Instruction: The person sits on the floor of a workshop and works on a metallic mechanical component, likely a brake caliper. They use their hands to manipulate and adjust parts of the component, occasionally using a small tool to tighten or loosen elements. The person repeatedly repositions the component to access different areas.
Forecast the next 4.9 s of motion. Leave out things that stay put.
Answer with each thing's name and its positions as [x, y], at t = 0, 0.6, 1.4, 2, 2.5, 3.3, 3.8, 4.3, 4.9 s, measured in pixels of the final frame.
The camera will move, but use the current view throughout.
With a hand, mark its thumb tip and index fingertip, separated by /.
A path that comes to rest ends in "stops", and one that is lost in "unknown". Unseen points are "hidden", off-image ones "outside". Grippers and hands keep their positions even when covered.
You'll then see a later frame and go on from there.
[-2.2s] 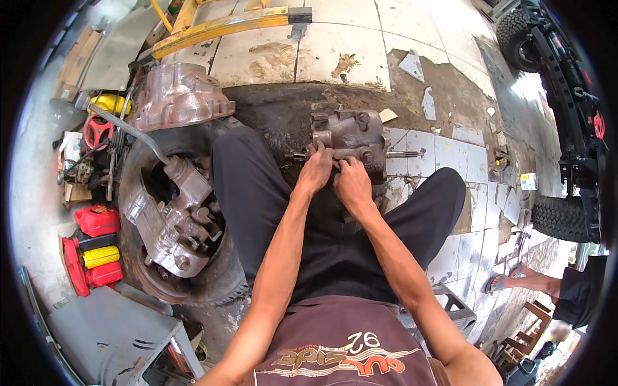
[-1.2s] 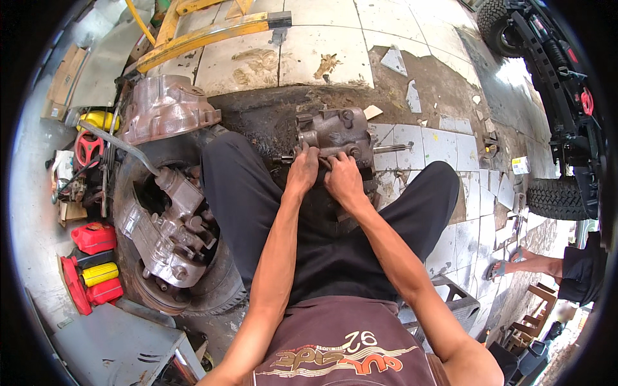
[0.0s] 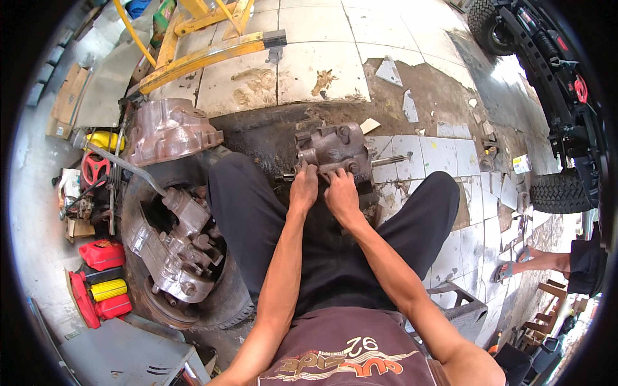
folded brown sandpaper: [323, 178] [323, 174] [323, 173] [324, 174] [322, 173] [325, 171] [327, 170] [322, 167] [382, 167]
left hand: [311, 163]/[313, 166] [308, 161]/[311, 168] [307, 160]/[313, 165] [303, 161]/[310, 165] [299, 165]/[308, 162] [295, 169]/[302, 161] [298, 172]/[304, 163] [297, 170]/[303, 163] [332, 183]/[320, 159]
right hand: [331, 186]/[330, 174] [332, 181]/[332, 172] [338, 174]/[335, 168] [335, 181]/[338, 168] [326, 185]/[339, 167] [321, 183]/[340, 164] [321, 186]/[339, 163] [319, 177]/[330, 158] [381, 171]/[379, 167]

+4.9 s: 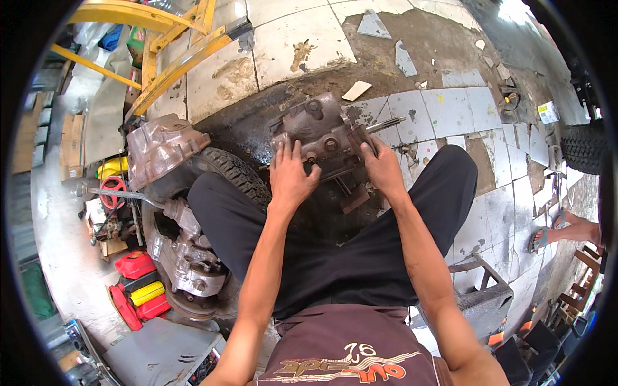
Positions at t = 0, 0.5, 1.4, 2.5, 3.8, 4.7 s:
metal gearbox housing with shaft: [319, 137] [317, 137] [302, 141] [303, 143] [313, 139] [310, 140]
folded brown sandpaper: [363, 139] [356, 133] [331, 134] [301, 161] [312, 155] [284, 160]
left hand: [312, 167]/[295, 143] [322, 162]/[310, 140] [271, 148]/[303, 131] [262, 108]/[255, 109] [296, 166]/[299, 159] [286, 158]/[282, 152]
right hand: [362, 144]/[362, 139] [360, 136]/[359, 133] [326, 146]/[325, 134] [289, 187]/[300, 153] [328, 150]/[323, 135] [325, 133]/[328, 126]

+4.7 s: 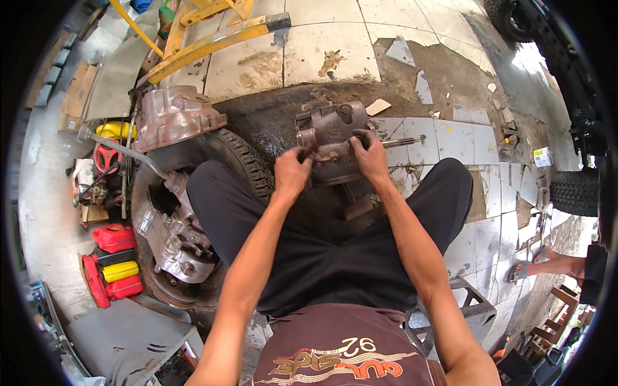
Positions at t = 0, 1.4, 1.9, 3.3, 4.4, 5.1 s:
folded brown sandpaper: [306, 154] [312, 154] [322, 151] [316, 140] [327, 142] [322, 140]
left hand: [309, 152]/[305, 146] [319, 164]/[315, 158] [315, 167]/[313, 163] [333, 182]/[322, 151] [342, 179]/[325, 151] [335, 183]/[322, 153]
right hand: [352, 137]/[354, 132] [342, 141]/[345, 135] [334, 134]/[342, 136] [337, 129]/[346, 131] [350, 122]/[353, 132] [350, 120]/[353, 131]

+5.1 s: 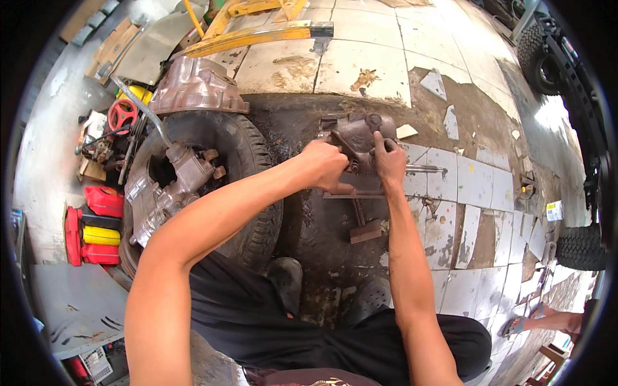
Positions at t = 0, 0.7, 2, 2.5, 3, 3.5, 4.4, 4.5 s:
folded brown sandpaper: [344, 147] [346, 142] [344, 145] [335, 145] [319, 147] [320, 141] [314, 146] [316, 148]
left hand: [349, 195]/[341, 162] [354, 188]/[341, 154] [352, 191]/[345, 153] [331, 188]/[336, 158] [332, 151]/[317, 153] [327, 133]/[313, 140] [321, 138]/[315, 150] [321, 144]/[316, 155]

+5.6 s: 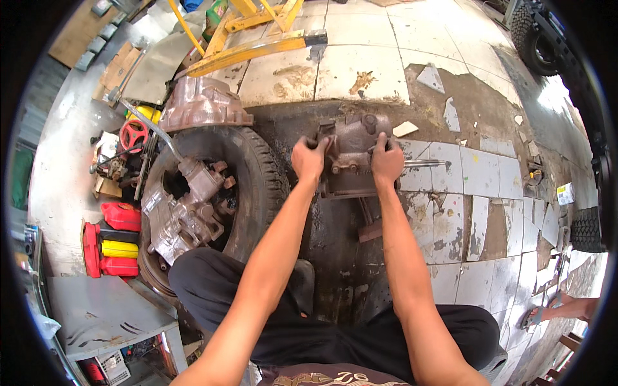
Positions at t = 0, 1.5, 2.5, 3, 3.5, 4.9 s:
folded brown sandpaper: [322, 143] [312, 142] [335, 129] [347, 131] [337, 131] [331, 143]
left hand: [328, 143]/[316, 151] [312, 123]/[304, 134] [323, 129]/[324, 121] [335, 136]/[339, 122] [310, 112]/[309, 105] [318, 180]/[328, 148]
right hand: [383, 133]/[382, 144] [380, 132]/[381, 141] [352, 119]/[352, 121] [341, 123]/[338, 116] [339, 125]/[336, 118] [333, 157]/[341, 144]

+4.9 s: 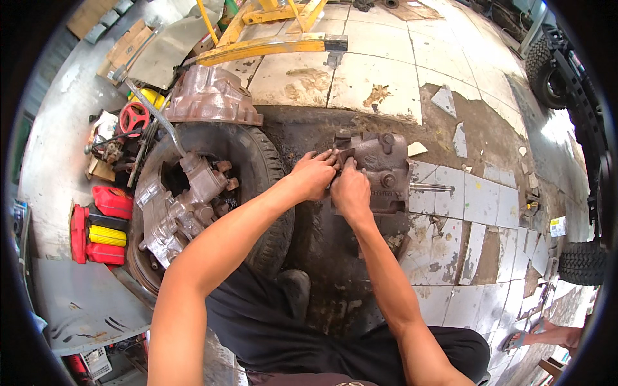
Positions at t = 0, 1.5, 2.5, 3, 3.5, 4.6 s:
folded brown sandpaper: [343, 157] [346, 144] [356, 143] [354, 141] [350, 141] [353, 146]
left hand: [324, 193]/[338, 161] [325, 154]/[330, 148] [336, 146]/[339, 139] [339, 148]/[337, 135] [325, 148]/[327, 144] [331, 148]/[337, 142]
right hand: [343, 172]/[352, 159] [359, 143]/[362, 138] [366, 156]/[371, 159] [364, 152]/[373, 153] [361, 145]/[371, 145] [357, 160]/[361, 157]

